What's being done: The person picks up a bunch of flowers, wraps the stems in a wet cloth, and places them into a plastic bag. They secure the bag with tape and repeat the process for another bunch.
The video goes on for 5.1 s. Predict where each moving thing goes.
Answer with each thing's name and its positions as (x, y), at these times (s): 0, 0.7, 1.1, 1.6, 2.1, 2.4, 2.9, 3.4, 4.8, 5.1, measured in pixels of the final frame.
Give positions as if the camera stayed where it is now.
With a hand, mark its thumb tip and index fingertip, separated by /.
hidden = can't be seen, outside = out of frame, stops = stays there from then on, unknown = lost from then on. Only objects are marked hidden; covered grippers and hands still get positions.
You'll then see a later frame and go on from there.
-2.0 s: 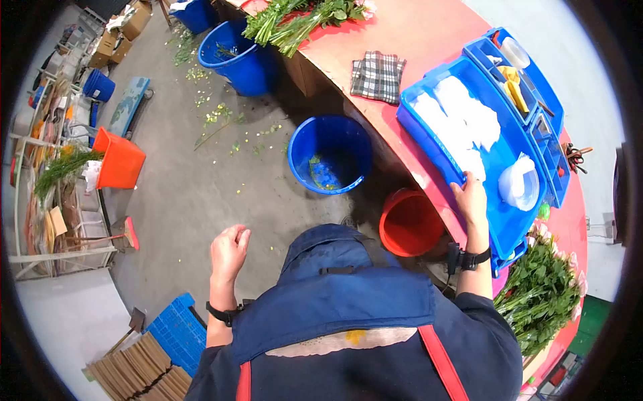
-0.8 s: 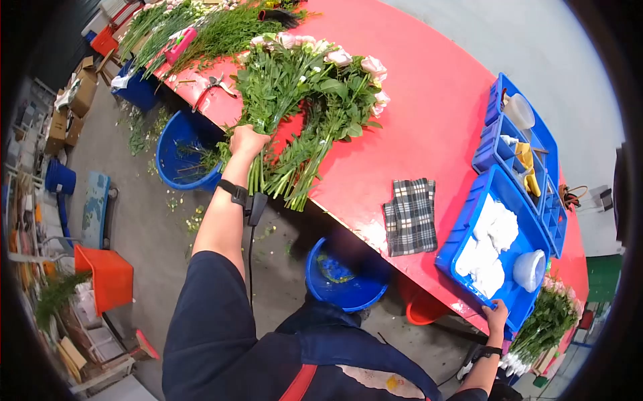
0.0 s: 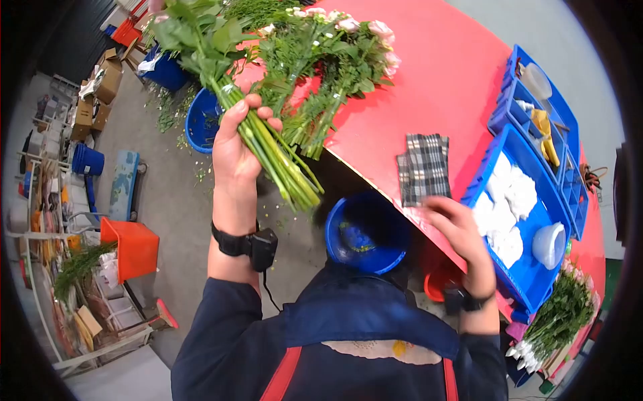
bunch of pink roses with greenery: (233, 100) (505, 305) (526, 314) (535, 303) (543, 286) (541, 283) (540, 270) (534, 267) (556, 280) (556, 277)
white wet cloth: hidden (499, 221) (499, 221) (499, 221) (499, 221) (500, 217) (523, 223) (518, 236) (518, 233) (516, 230)
left hand: (240, 106)/(246, 83) (407, 298)/(387, 291) (472, 302)/(486, 272) (504, 282)/(501, 277) (510, 268)/(503, 266) (508, 264)/(499, 265) (511, 245)/(505, 250) (515, 246)/(509, 250) (529, 245)/(524, 249) (532, 240)/(526, 241)
right hand: (428, 216)/(424, 205) (469, 307)/(464, 302) (490, 305)/(482, 311) (515, 261)/(515, 259) (525, 258)/(528, 256) (501, 239)/(504, 234) (547, 224)/(540, 216) (528, 242)/(536, 223) (540, 240)/(531, 230) (557, 252)/(557, 251)

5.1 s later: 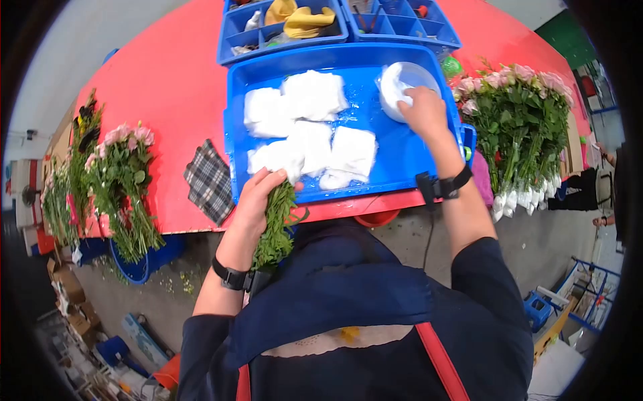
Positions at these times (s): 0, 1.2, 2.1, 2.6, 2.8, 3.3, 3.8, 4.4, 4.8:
bunch of pink roses with greenery: (275, 226) (270, 245) (264, 239) (255, 244) (256, 251) (256, 257) (216, 278) (228, 259) (249, 246)
white wet cloth: (286, 162) (272, 174) (268, 170) (246, 179) (248, 189) (269, 199) (258, 178) (224, 170) (250, 139)
clear plastic bag: (404, 92) (417, 98) (310, 170) (350, 143) (343, 154) (291, 202) (242, 186) (216, 192) (246, 166)
left hand: (282, 169)/(291, 168) (270, 192)/(279, 185) (265, 188)/(275, 185) (248, 194)/(250, 181) (249, 205)/(254, 188) (259, 217)/(271, 208) (259, 219)/(257, 211) (211, 200)/(218, 180) (253, 214)/(258, 202)
right hand: (401, 104)/(403, 101) (429, 89)/(430, 88) (315, 165)/(320, 163) (363, 135)/(368, 134) (337, 153)/(349, 153) (298, 206)/(303, 201) (250, 228)/(242, 224) (229, 261)/(229, 245) (241, 248)/(252, 239)

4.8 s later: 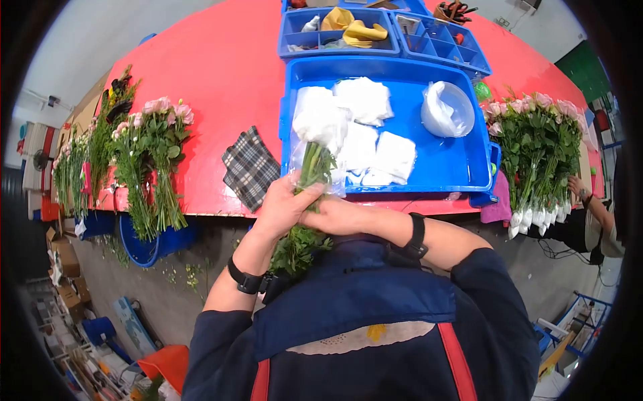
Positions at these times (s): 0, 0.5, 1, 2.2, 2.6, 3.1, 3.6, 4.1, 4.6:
bunch of pink roses with greenery: (304, 221) (411, 233) (444, 248) (471, 248) (444, 266) (450, 292) (414, 304) (367, 298) (467, 178)
white wet cloth: (320, 120) (446, 153) (480, 201) (506, 215) (505, 231) (503, 252) (472, 231) hidden hidden
clear plastic bag: (320, 140) (438, 162) (477, 204) (504, 218) (503, 233) (500, 255) (468, 236) (446, 263) hidden
strip of clear tape: hidden hidden hidden hidden hidden (490, 245) (454, 260) hidden hidden
left hand: (320, 186)/(323, 177) (436, 206)/(428, 179) (473, 225)/(464, 223) (495, 234)/(486, 234) (479, 246)/(473, 239) (482, 276)/(474, 279) (449, 271)/(442, 272) (429, 267)/(422, 264) (509, 272)/(531, 259)
right hand: (297, 222)/(303, 218) (431, 198)/(431, 202) (497, 206)/(495, 205) (491, 219)/(492, 213) (510, 235)/(505, 246) (497, 245)/(481, 229) (461, 268)/(458, 269) (456, 273)/(455, 263) (498, 254)/(500, 245)

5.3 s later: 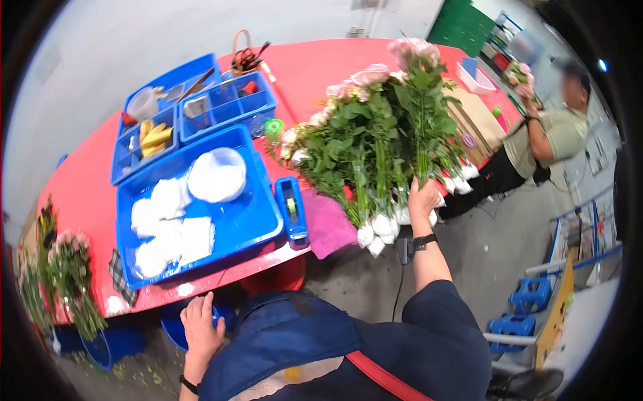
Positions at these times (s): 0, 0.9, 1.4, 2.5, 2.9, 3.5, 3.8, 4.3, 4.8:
bunch of pink roses with a green bud: (76, 281) (75, 279) (77, 277) (78, 322) (120, 338) (131, 321) (125, 311) (141, 287) (143, 286)
white wet cloth: hidden (170, 238) (170, 238) (170, 238) (170, 238) (168, 236) (168, 235) (160, 256) (171, 233)
left hand: (221, 321)/(210, 295) (88, 303)/(86, 302) (78, 290)/(74, 289) (94, 334)/(80, 330) (138, 320)/(136, 322) (136, 297)/(139, 304) (129, 284)/(133, 290) (146, 253)/(148, 257) (148, 257)/(147, 260)
right hand: (415, 179)/(427, 182) (254, 214)/(255, 193) (176, 247)/(169, 227) (118, 327)/(124, 324) (121, 300)/(135, 303) (168, 250)/(169, 249) (160, 215)/(159, 219) (149, 251)/(152, 245) (185, 216)/(179, 218)

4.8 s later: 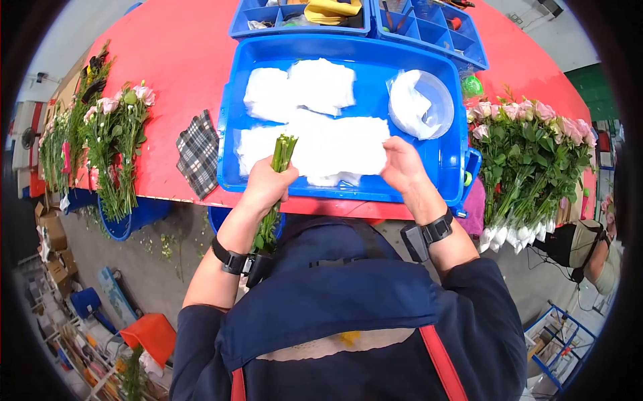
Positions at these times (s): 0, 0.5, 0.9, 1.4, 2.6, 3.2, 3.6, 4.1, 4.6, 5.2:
bunch of pink roses with a green bud: (269, 209) (282, 218) (271, 219) (269, 227) (271, 218) (204, 210) (203, 207) (228, 214) (250, 223) (228, 244)
white wet cloth: (342, 146) (327, 177) (330, 151) (322, 144) (300, 149) (220, 134) (216, 140) (255, 148) (277, 154) (269, 155)
clear plastic bag: hidden hidden hidden hidden (243, 156) (252, 160) (253, 158) (276, 172) (292, 170) (275, 173)
left hand: (298, 171)/(293, 173) (319, 176)/(316, 175) (296, 174)/(293, 178) (311, 180)/(301, 192) (281, 156)/(298, 169) (207, 147)/(223, 152) (205, 154)/(219, 156) (241, 162)/(252, 166) (261, 169)/(273, 173) (285, 186)/(286, 185)
right hand: (381, 140)/(368, 136) (326, 171)/(324, 165) (367, 142)/(354, 139) (346, 151)/(337, 123) (279, 158)/(274, 149) (245, 161)/(250, 151) (251, 155)/(256, 154) (271, 171)/(278, 166) (283, 172)/(283, 166) (271, 191)/(272, 189)

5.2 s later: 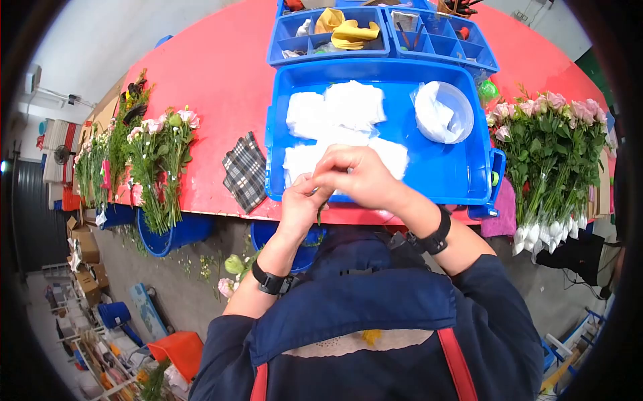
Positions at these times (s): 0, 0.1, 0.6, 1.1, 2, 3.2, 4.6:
bunch of pink roses with a green bud: (276, 241) (275, 240) (291, 231) (281, 229) (243, 244) (374, 256) (456, 270)
white wet cloth: (313, 162) (311, 162) (307, 164) (313, 167) (263, 165) (423, 195) (518, 246)
clear plastic bag: (321, 170) (319, 170) (332, 175) (317, 167) (266, 173) (418, 202) (515, 250)
left hand: (330, 187)/(330, 187) (324, 185)/(327, 182) (299, 176)/(310, 180) (314, 185)/(319, 182) (258, 181)/(261, 168) (415, 227)/(407, 223) (499, 267)/(491, 265)
right hand: (320, 180)/(320, 179) (323, 184)/(321, 175) (338, 184)/(339, 180) (333, 166)/(330, 165) (283, 220)/(285, 213) (399, 238)/(402, 236) (493, 238)/(496, 232)

